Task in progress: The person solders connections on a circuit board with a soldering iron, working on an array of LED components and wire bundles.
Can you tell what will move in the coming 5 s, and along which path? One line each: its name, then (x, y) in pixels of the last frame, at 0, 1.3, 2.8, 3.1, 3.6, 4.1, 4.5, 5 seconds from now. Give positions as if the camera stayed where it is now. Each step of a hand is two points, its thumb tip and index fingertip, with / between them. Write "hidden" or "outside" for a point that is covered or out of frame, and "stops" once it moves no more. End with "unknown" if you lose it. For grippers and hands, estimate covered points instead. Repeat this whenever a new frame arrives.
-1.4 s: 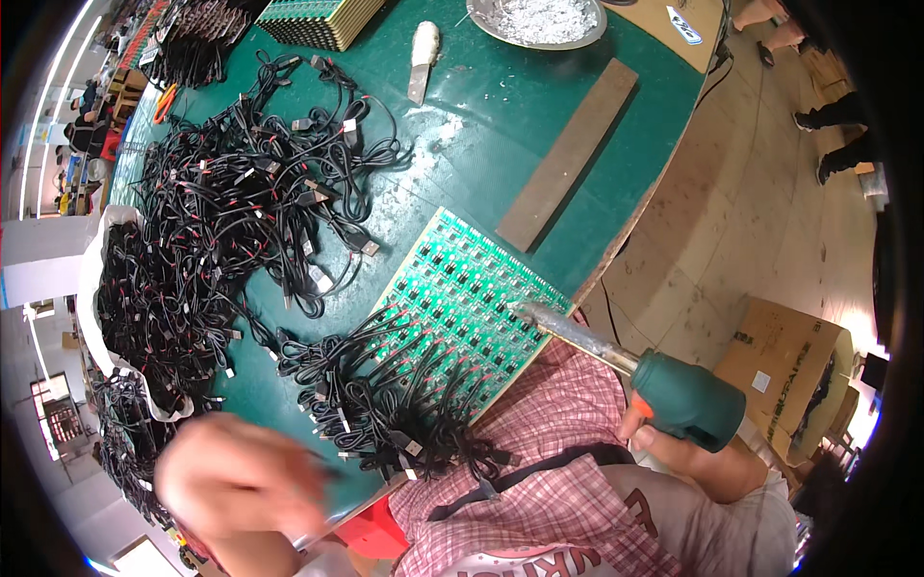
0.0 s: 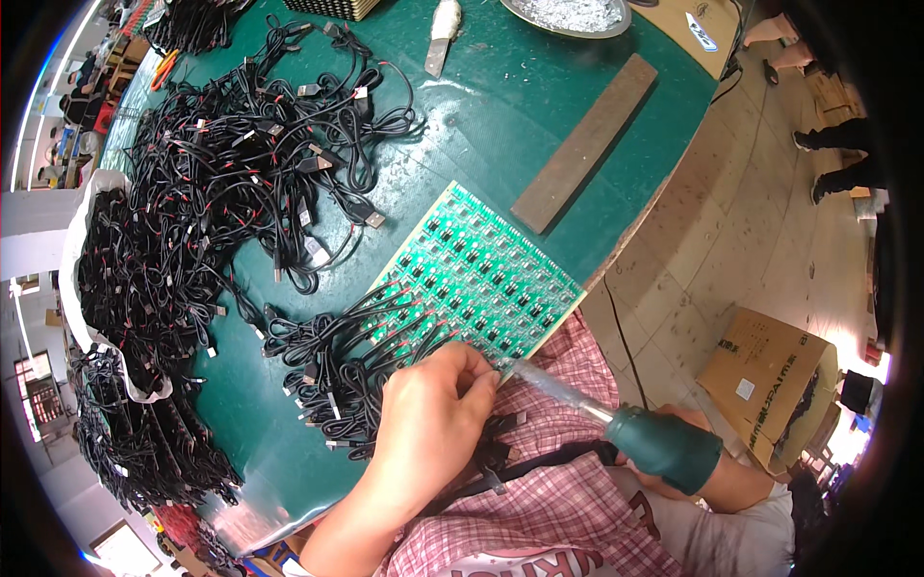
green soldering gun: (653, 440) (649, 445) (609, 290) (609, 301) (619, 341) (613, 356) (616, 367) (615, 373)
coiled black USB cable: hidden hidden (296, 232) (167, 331) (390, 344) (398, 351) (405, 360) (406, 363)
left hand: (490, 378)/(480, 380) (493, 379)/(476, 380) (359, 268)/(343, 248) (123, 271)/(129, 263) (393, 273)/(389, 279) (403, 271)/(395, 274) stops
right hand: (633, 455)/(622, 453) (631, 456)/(621, 451) (556, 360)/(549, 312) (552, 371)/(542, 318) (571, 382)/(561, 382) (568, 399)/(556, 388) (573, 409)/(552, 386) (576, 405)/(574, 400)

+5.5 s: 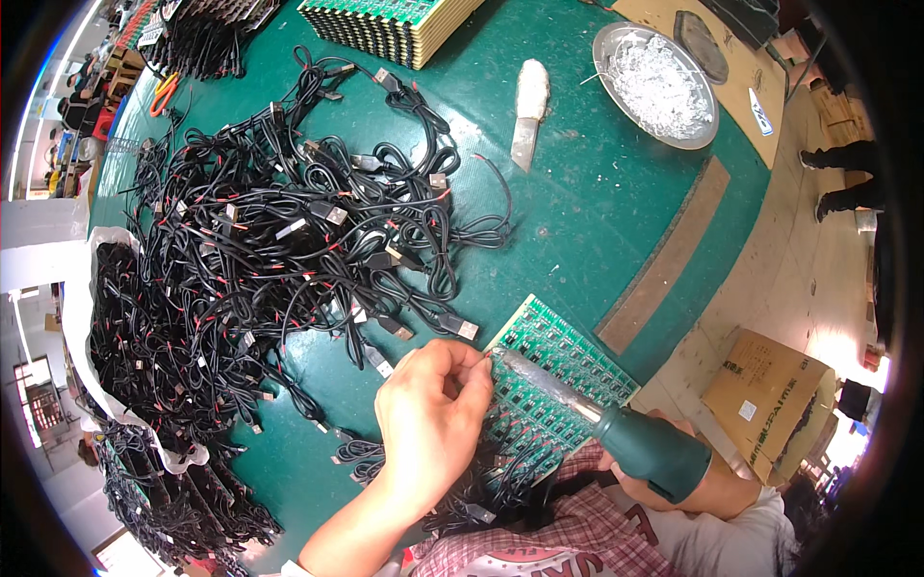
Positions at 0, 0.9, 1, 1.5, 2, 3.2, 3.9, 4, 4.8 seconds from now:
green soldering gun: (642, 444) (657, 436) (655, 439) (647, 435) (653, 439) (655, 442) (650, 448) (658, 445) (685, 356)
left hand: (475, 362)/(466, 366) (474, 365)/(466, 364) (475, 364)/(466, 366) (475, 364)/(466, 367) (475, 363)/(466, 362) (487, 367)/(471, 371) (487, 365)/(470, 369) (487, 365)/(471, 369) (494, 381)/(472, 365)
right hand: (615, 466)/(609, 464) (616, 463)/(611, 457) (616, 463)/(609, 458) (613, 470)/(603, 460) (618, 465)/(610, 460) (614, 471)/(608, 468) (606, 488)/(606, 456) (608, 485)/(608, 453) (629, 419)/(631, 369)

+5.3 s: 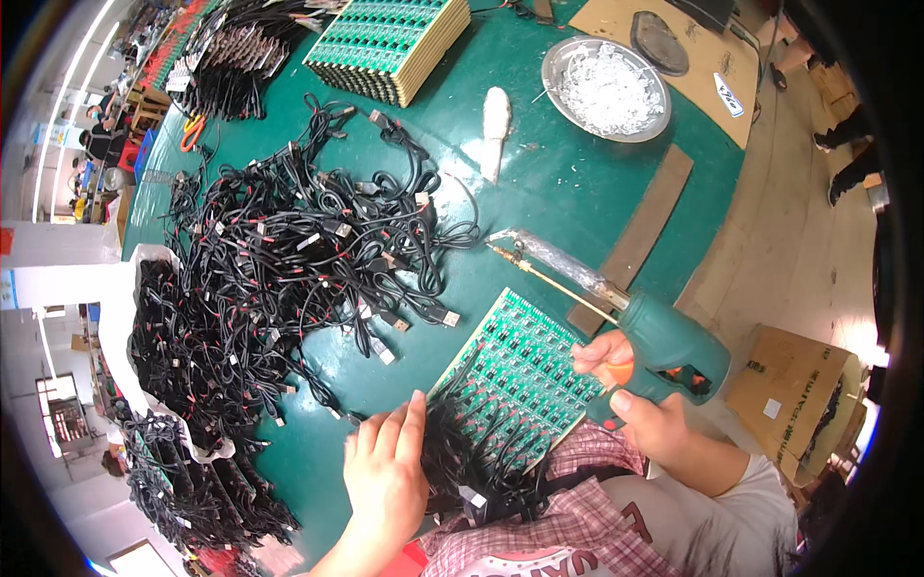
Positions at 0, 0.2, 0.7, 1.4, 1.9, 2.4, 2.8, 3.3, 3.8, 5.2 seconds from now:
green soldering gun: (666, 340) (682, 339) (686, 333) (684, 327) (653, 430) (654, 433) (654, 434) (641, 443) (651, 437) (646, 452)
coiled black USB cable: (458, 235) (458, 235) (455, 238) (419, 481) (509, 420) (511, 422) (512, 421) stops
left hand: (402, 451)/(410, 399) (428, 432)/(408, 378) (453, 269)/(419, 242) (406, 472)/(417, 467) (477, 368)/(467, 370) (477, 362)/(467, 369) (478, 363)/(467, 367) (480, 366)/(468, 370) (481, 364)/(467, 369) (490, 367)/(473, 372)
right hand: (612, 404)/(612, 358) (619, 396)/(624, 351) (626, 390)/(629, 340) (637, 393)/(629, 345) (612, 465)/(598, 445) (619, 455)/(615, 452) (622, 455)/(617, 454) (618, 459)/(609, 449) (623, 459)/(617, 454) (621, 468)/(613, 458)

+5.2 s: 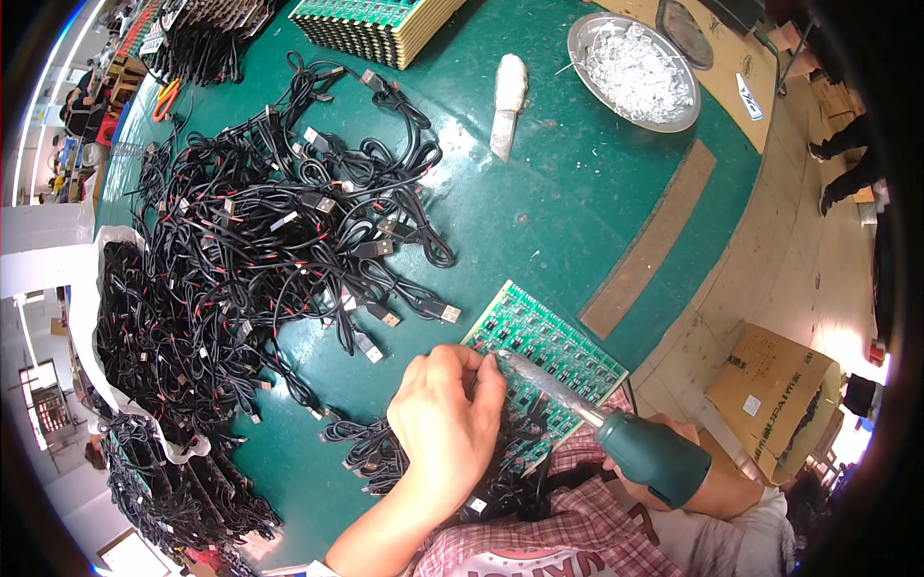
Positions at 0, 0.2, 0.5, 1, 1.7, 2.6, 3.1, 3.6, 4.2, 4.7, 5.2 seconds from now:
green soldering gun: (644, 452) (641, 449) (659, 438) (673, 363) (684, 365) (673, 374) (669, 377) (691, 375) (673, 367) (661, 369) (657, 427)
coiled black USB cable: (517, 427) (518, 426) (518, 427) (523, 422) (496, 426) (496, 436) (496, 436) (496, 436) hidden hidden hidden
coiled black USB cable: hidden hidden hidden hidden hidden (397, 187) (340, 199) (343, 495) (431, 458) (309, 476) (485, 449)
left hand: (486, 363)/(468, 369) (487, 363)/(469, 370) (487, 362)/(468, 368) (508, 392)/(488, 368) (512, 484)/(508, 444) (389, 195)/(376, 177) (309, 157)/(313, 145) (340, 389)/(325, 393) (431, 429)/(424, 422) (292, 497)/(286, 493) (466, 383)/(457, 382)
right hand: (617, 467)/(610, 457) (616, 465)/(610, 457) (617, 468)/(611, 448) (615, 425)/(614, 385) (624, 420)/(629, 378) (614, 423)/(622, 388) (612, 422)/(616, 384) (639, 427)/(634, 387) (616, 436)/(609, 380) (610, 438)/(603, 388) (614, 464)/(604, 441)

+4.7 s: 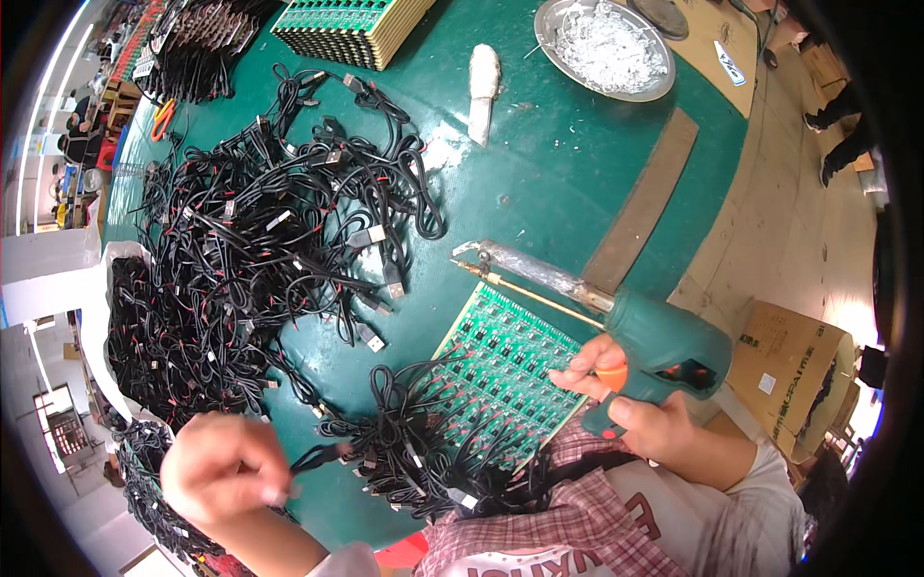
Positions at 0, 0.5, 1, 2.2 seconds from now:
green soldering gun: (658, 342) (661, 404) (653, 435) (651, 430)
coiled black USB cable: (312, 460) (488, 434) (495, 434) (498, 433)
left hand: (295, 481)/(290, 477) (466, 369)/(457, 367) stops
right hand: (611, 417)/(600, 364) (619, 445)/(608, 421) (622, 458)/(617, 453) (622, 456)/(615, 450)

